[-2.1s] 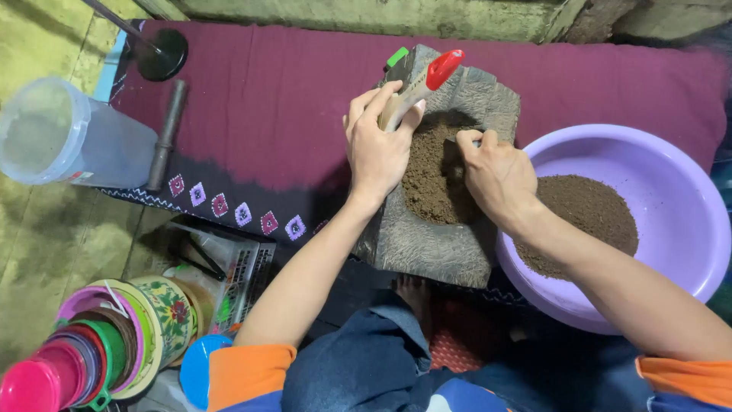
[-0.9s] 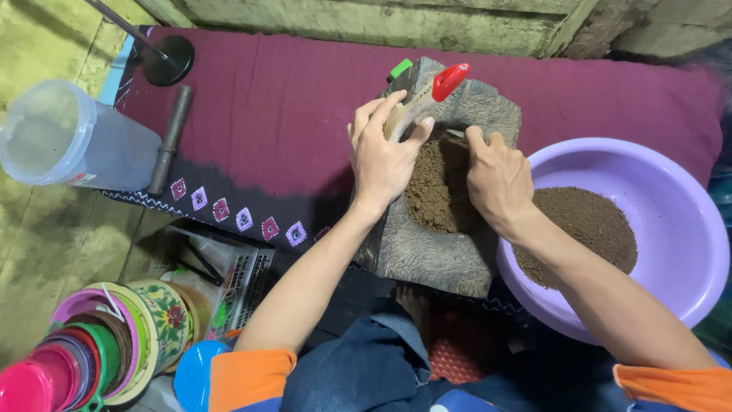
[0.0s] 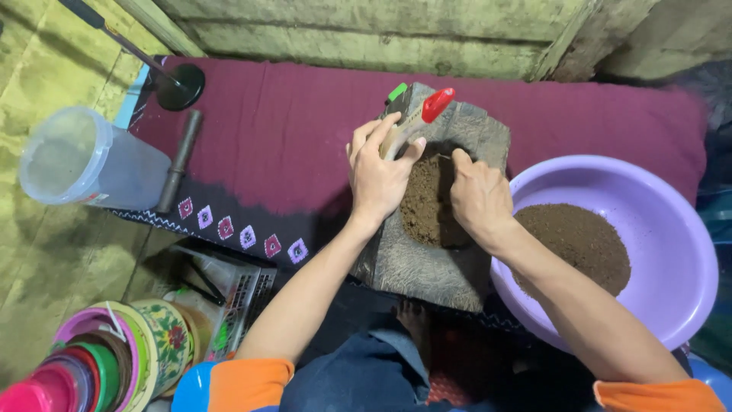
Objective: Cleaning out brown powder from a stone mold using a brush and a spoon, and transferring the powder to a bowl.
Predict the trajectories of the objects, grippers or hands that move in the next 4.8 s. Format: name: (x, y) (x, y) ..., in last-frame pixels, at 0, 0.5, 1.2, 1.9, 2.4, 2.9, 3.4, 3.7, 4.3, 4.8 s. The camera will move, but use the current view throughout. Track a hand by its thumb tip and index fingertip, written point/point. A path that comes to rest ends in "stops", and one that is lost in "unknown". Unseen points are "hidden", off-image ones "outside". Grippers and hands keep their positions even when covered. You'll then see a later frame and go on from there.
metal spoon: (446, 158) (444, 161) (438, 158) (442, 158) (437, 164) (443, 179) hidden hidden hidden (444, 174)
right hand: (470, 174)/(465, 171) (469, 180)/(462, 175) (465, 178)/(460, 171) (470, 174)/(464, 166) (454, 185)/(458, 176) (468, 185)/(456, 182) (467, 185)/(463, 177) (468, 179)/(466, 172) (466, 196)/(469, 195) (477, 174)/(462, 169)

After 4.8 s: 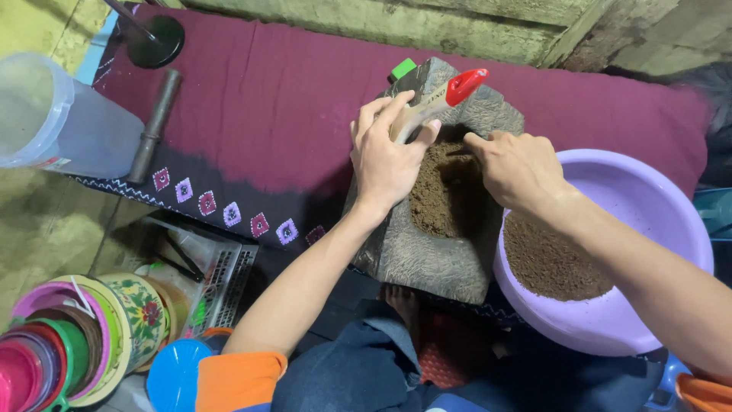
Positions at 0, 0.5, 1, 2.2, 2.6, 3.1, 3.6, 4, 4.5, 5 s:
metal spoon: (460, 152) (440, 141) hidden (459, 234) (461, 229) (450, 184) (434, 211) (432, 198) (438, 208) (444, 225)
right hand: (496, 153)/(479, 147) (464, 140)/(457, 139) (443, 152)/(435, 151) (490, 226)/(476, 224) (495, 218)/(481, 218) (472, 183)/(465, 182) (463, 212)/(451, 203) (460, 196)/(450, 192) (468, 203)/(454, 198) (474, 224)/(462, 219)

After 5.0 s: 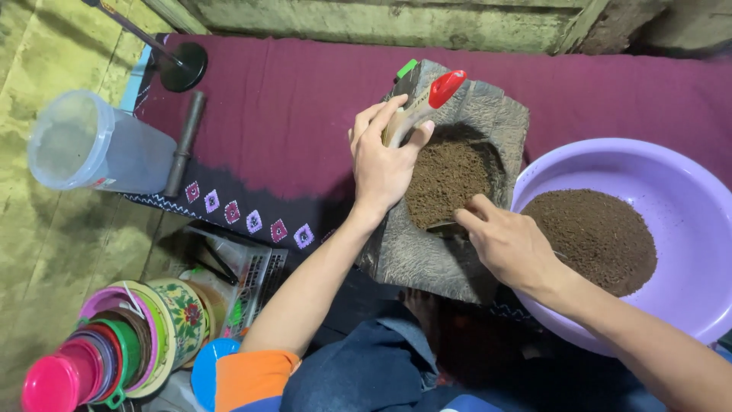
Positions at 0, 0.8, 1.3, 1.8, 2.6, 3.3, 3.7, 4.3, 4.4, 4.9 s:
metal spoon: (446, 224) (433, 142) (423, 169) (430, 182) (419, 205) (419, 173) (419, 181) (414, 186) (429, 203) (447, 167)
left hand: (432, 126)/(406, 98) (426, 117)/(405, 97) (421, 117)/(404, 100) stops
right hand: (476, 223)/(464, 217) (459, 145)/(448, 137) (446, 174)/(436, 168) (459, 172)/(449, 170) (446, 199)/(434, 203) (447, 165)/(439, 165) (451, 177)/(442, 175) (441, 181)/(436, 183) (455, 189)/(448, 190) (475, 163)/(466, 162)

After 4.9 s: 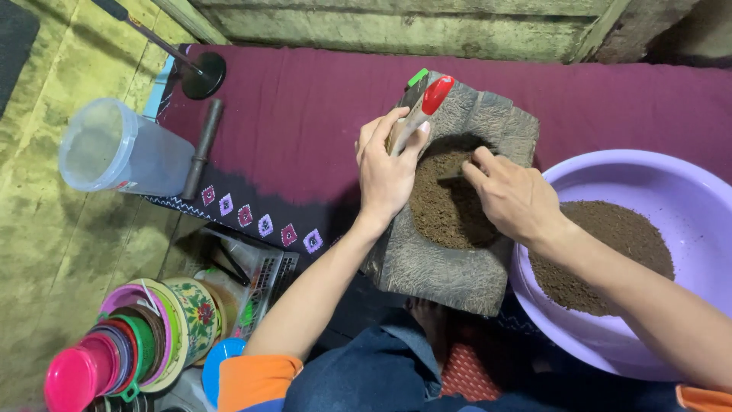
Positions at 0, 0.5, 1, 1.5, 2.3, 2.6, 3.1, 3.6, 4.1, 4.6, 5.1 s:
metal spoon: (455, 177) (484, 157) (505, 158) (528, 195) (511, 150) (513, 159) (523, 175) (520, 181) (520, 189) (569, 193) (655, 237)
right hand: (483, 174)/(474, 173) (499, 180)/(494, 182) (520, 172)/(519, 155) (522, 173)/(512, 169) (519, 143)/(510, 142) (515, 151)/(512, 150) (519, 171)/(522, 163) (516, 177)/(517, 172) (518, 186)/(520, 180) (584, 180)/(583, 178) (664, 237)/(675, 231)

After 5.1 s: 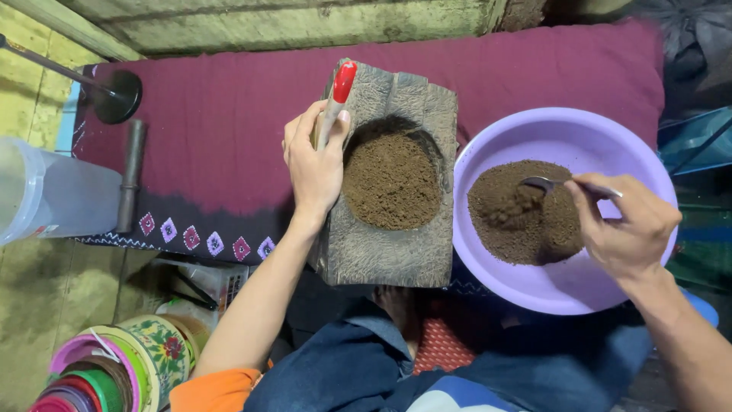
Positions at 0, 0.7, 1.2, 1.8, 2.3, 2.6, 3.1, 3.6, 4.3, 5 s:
metal spoon: (566, 184) (500, 167) (473, 152) (445, 167) (449, 170) (449, 169) (456, 161) (449, 162) (482, 156) (556, 178)
right hand: (573, 183)/(581, 176) (515, 169)/(524, 157) (493, 149)/(493, 142) (457, 164)/(455, 157) (456, 166)/(454, 162) (458, 160)/(456, 158) (459, 158)/(457, 153) (449, 158)/(448, 155) (505, 141)/(502, 141) (572, 183)/(581, 177)

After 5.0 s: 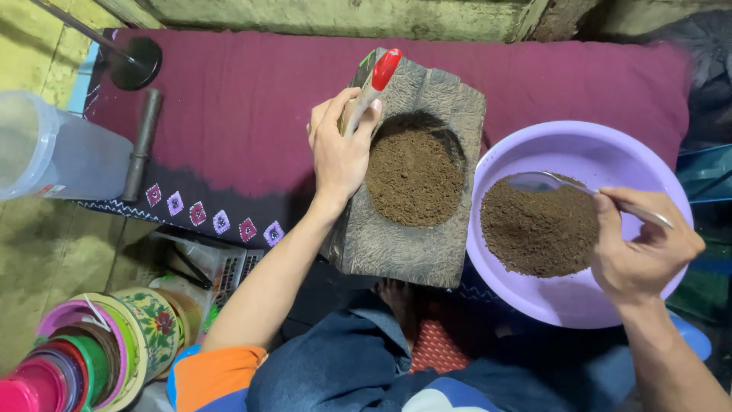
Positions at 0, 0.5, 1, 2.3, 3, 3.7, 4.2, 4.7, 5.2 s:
wooden brush with red tip: (366, 96) (367, 100) (374, 110) (387, 117) (385, 117) (373, 116) stops
metal spoon: (583, 190) (471, 150) (473, 168) (515, 173) (600, 210) (451, 158) (454, 204) (449, 208) (523, 203)
left hand: (381, 109)/(359, 93) (383, 114)/(358, 96) (380, 123)/(373, 75) (378, 127)/(378, 63) (378, 127)/(378, 65) (375, 124)/(369, 63) (373, 130)/(366, 68) stops
right hand: (599, 196)/(609, 190) (475, 139)/(480, 138) (475, 154)/(474, 156) (534, 160)/(531, 158) (618, 207)/(626, 208) (464, 156)/(467, 149) (465, 211)/(464, 202) (456, 209)/(455, 202) (549, 208)/(549, 197)

